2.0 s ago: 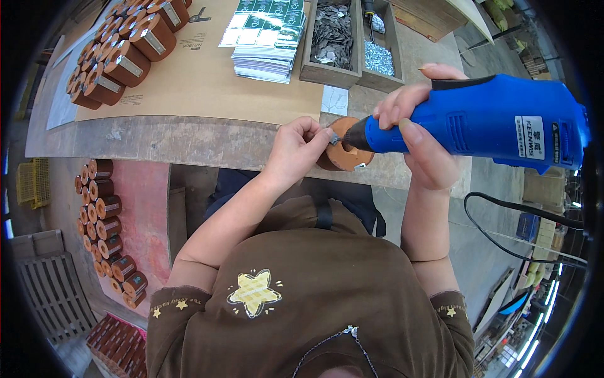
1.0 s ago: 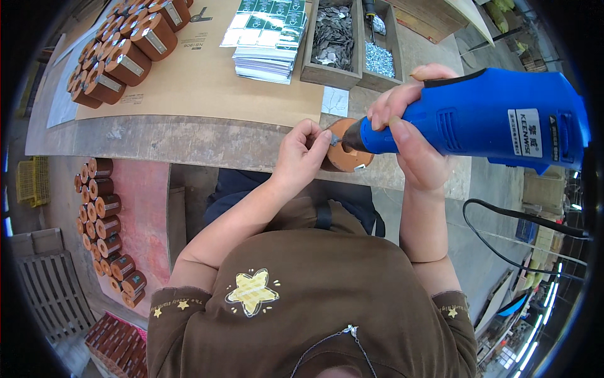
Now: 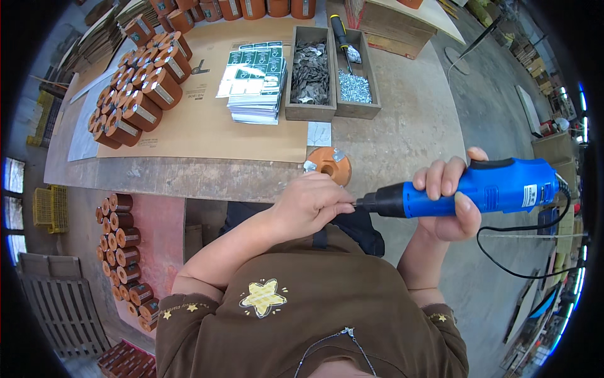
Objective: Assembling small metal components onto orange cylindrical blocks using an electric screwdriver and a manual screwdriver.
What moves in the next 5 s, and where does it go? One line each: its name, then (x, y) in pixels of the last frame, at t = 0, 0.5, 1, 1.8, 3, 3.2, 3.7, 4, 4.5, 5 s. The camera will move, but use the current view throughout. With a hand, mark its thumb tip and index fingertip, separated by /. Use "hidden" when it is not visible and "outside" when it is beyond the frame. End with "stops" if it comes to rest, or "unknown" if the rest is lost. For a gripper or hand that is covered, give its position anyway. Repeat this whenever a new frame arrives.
blue electric screwdriver: (464, 192) (469, 181) (470, 185) (481, 203) (454, 183) (453, 186) (458, 199) (462, 197) (473, 202) (482, 206)
small silver screw: hidden hidden hidden hidden (334, 169) (334, 176) (347, 179) (354, 181) (365, 181) (376, 181)
left hand: (344, 208)/(346, 201) (315, 165)/(302, 153) (322, 147)/(308, 127) (352, 92)/(352, 88) (327, 164)/(334, 167) (328, 171)/(333, 176) (341, 186)/(341, 193) (351, 177)/(354, 182) (307, 87)/(311, 82) (302, 90)/(306, 88)
right hand: (464, 203)/(475, 140) (488, 186)/(492, 145) (480, 189)/(485, 151) (490, 206)/(501, 172) (484, 199)/(500, 139) (481, 202)/(500, 138) (464, 222)/(505, 160) (477, 219)/(510, 159) unknown

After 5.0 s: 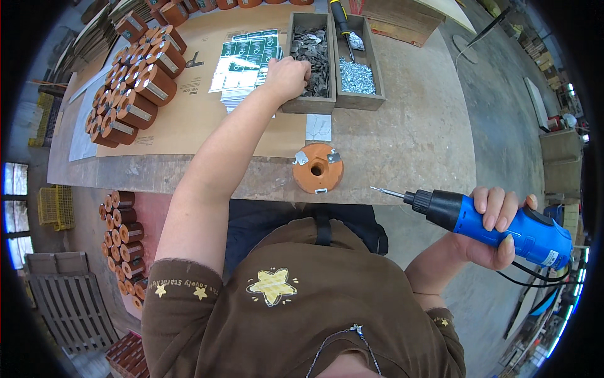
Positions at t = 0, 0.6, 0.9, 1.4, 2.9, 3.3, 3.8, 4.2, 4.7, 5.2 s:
blue electric screwdriver: (489, 223) (486, 223) (473, 216) (461, 216) (413, 199) (407, 198) (390, 190) (385, 193) (381, 197) (389, 181)
small metal clip: hidden hidden (318, 167) (323, 188) stops
small silver screw: (376, 188) (375, 192) (365, 194) (352, 197) (301, 188) (298, 187) (284, 190) hidden hidden hidden
left hand: (301, 82)/(305, 79) (300, 88)/(308, 79) (312, 172)/(320, 155) (317, 198)/(318, 182) (321, 197)/(319, 182) (321, 198)/(319, 181) (320, 191)/(319, 182) (321, 189)/(320, 185) (321, 187)/(320, 185) (321, 198)/(320, 182)
right hand: (507, 248)/(536, 195) (508, 247)/(534, 194) (505, 239)/(527, 184) (493, 241)/(517, 179) (401, 210)/(445, 128) (387, 210)/(435, 127) (355, 198)/(384, 104) (344, 193)/(389, 116) (337, 199)/(367, 121) (342, 189)/(366, 115)

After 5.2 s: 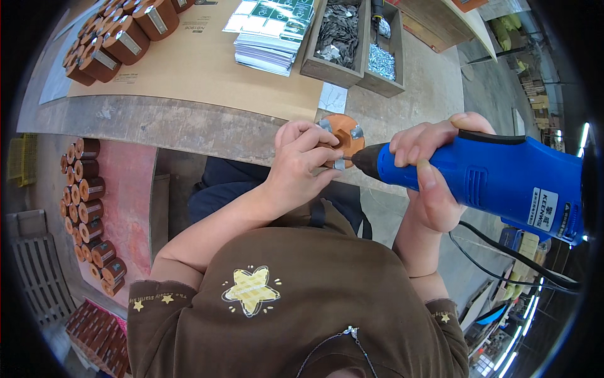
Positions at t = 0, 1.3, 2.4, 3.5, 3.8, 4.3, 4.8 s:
blue electric screwdriver: (472, 175) (484, 197) (481, 187) (415, 131) (401, 139) stops
orange cylindrical block: (338, 142) (337, 141) (338, 148) (143, 8) hidden outside outside
left hand: (330, 172)/(337, 156) (331, 170)/(335, 151) (350, 174)/(365, 134) (158, 38)/(133, 13) unknown
right hand: (420, 171)/(461, 108) (490, 201)/(514, 153) (480, 181)/(496, 150) (424, 121)/(421, 112) (409, 128)/(406, 121) (405, 129)/(401, 125) (404, 127)/(398, 125)

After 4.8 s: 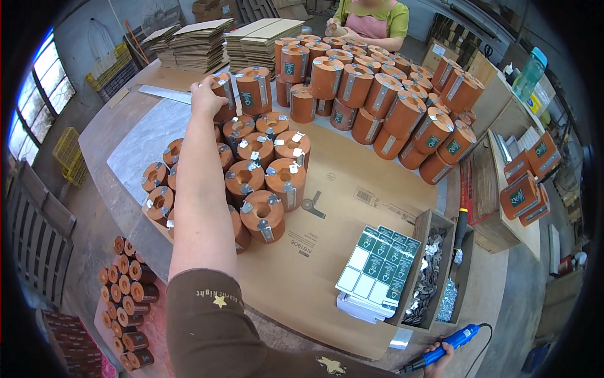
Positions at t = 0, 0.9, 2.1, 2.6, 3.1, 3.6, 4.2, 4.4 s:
blue electric screwdriver: (442, 350) (449, 337) (448, 339) (441, 350) (447, 351) stops
orange cylindrical block: hidden hidden (157, 365) outside (399, 371) (399, 368) (410, 376) (410, 376)
left hand: (225, 101)/(212, 81) (154, 328)/(136, 328) (162, 363)/(154, 363) outside outside/(401, 375) outside/(403, 372) outside/(419, 364) (443, 319)/(449, 307)
right hand: (445, 341)/(442, 337) (455, 317)/(451, 318) (456, 330)/(454, 331) (448, 341)/(446, 338) (452, 347)/(450, 335) (453, 353)/(451, 337) stops

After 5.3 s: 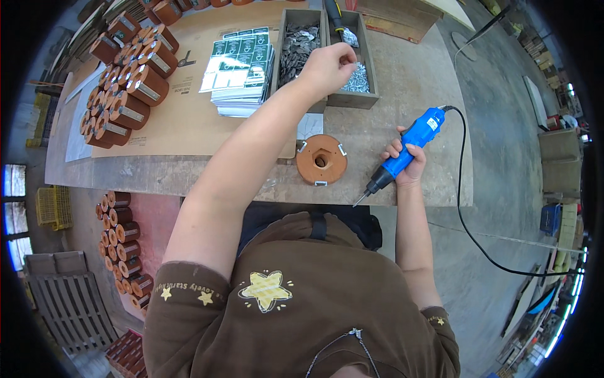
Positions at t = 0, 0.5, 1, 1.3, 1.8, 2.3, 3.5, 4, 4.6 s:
blue electric screwdriver: (407, 150) (483, 196) (461, 218) (461, 230) (463, 219) (465, 205) (481, 214) (473, 212) (465, 201)
small metal clip: hidden hidden hidden hidden hidden hidden (307, 109) (322, 179) (317, 179)
small silver screw: hidden (328, 163) (327, 172) (332, 179) (333, 189) hidden (368, 172) (362, 180) (358, 176)
left hand: (352, 67)/(351, 60) (317, 159)/(318, 153) (315, 169)/(315, 169) (320, 175)/(320, 173) (327, 190)/(324, 174) (338, 155)/(345, 131) (301, 103)/(299, 102) (311, 171)/(311, 168) (309, 183)/(306, 187)
right hand: (411, 147)/(400, 127) (520, 220)/(537, 153) (488, 249)/(529, 175) (476, 264)/(533, 194) (483, 253)/(530, 170) (495, 232)/(524, 165) (509, 238)/(534, 184) (504, 238)/(527, 182) (498, 221)/(515, 168)

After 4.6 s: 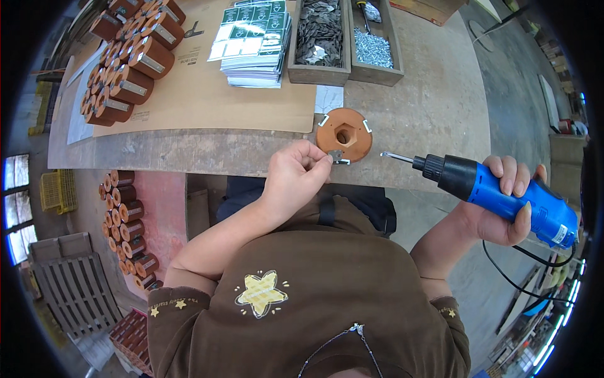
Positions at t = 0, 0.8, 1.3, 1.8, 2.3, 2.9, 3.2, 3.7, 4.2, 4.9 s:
blue electric screwdriver: (495, 193) (495, 197) (497, 202) (495, 196) (496, 196) (492, 199) (493, 204) (492, 229) (496, 179) (485, 148)
small silver screw: (384, 154) (385, 159) (388, 161) (383, 159) (378, 158) (356, 156) (358, 158) hidden hidden hidden
left hand: (328, 160)/(324, 164) (327, 163)/(321, 165) (326, 167)/(341, 149) (336, 169)/(343, 150) (344, 170)/(345, 131) (354, 159)/(359, 152) (353, 161)/(361, 152) (352, 164)/(362, 159) (353, 166)/(363, 140) (337, 169)/(342, 149)
right hand: (526, 218)/(546, 166) (522, 220)/(542, 169) (524, 226)/(545, 173) (522, 221)/(544, 166) (524, 220)/(546, 161) (522, 236)/(554, 160) (520, 242)/(558, 163) (481, 275)/(560, 199) (465, 195)/(507, 69) (406, 147)/(442, 54)

